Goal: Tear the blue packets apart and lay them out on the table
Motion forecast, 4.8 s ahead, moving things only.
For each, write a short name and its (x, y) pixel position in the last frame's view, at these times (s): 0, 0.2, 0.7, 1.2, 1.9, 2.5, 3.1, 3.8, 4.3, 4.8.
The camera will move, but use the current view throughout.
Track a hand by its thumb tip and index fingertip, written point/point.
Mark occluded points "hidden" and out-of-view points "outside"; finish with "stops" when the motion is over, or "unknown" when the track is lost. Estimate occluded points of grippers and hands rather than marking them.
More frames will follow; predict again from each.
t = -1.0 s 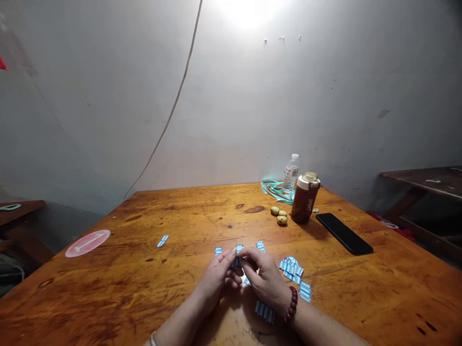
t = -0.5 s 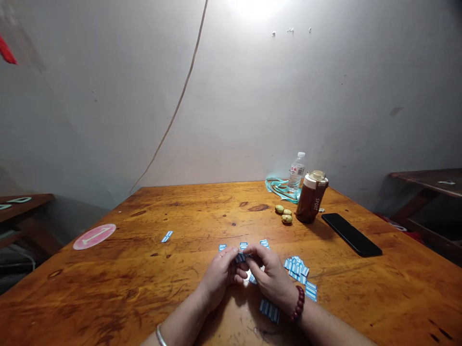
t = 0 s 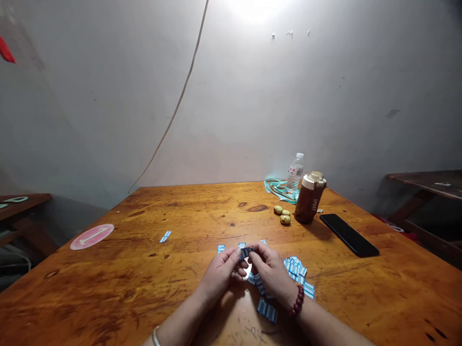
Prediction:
strip of blue packets: (245, 253) (245, 252) (249, 255) (245, 255) (252, 244) (245, 263) (232, 270) (218, 281) stops
left hand: (242, 251)/(249, 257) (244, 254)/(249, 264) (245, 256)/(248, 263) (241, 251)/(246, 261) (232, 242)/(237, 243) (246, 258)/(250, 264) (210, 230)/(215, 230) (210, 233)/(215, 230) (216, 235)/(219, 233) (214, 233)/(217, 231)
right hand: (250, 252)/(245, 253) (252, 251)/(247, 254) (251, 255)/(244, 260) (248, 260)/(242, 249) (262, 240)/(260, 245) (249, 257)/(250, 263) (235, 264)/(237, 268) (226, 269)/(224, 272) (225, 273)/(222, 268) (228, 264)/(222, 264)

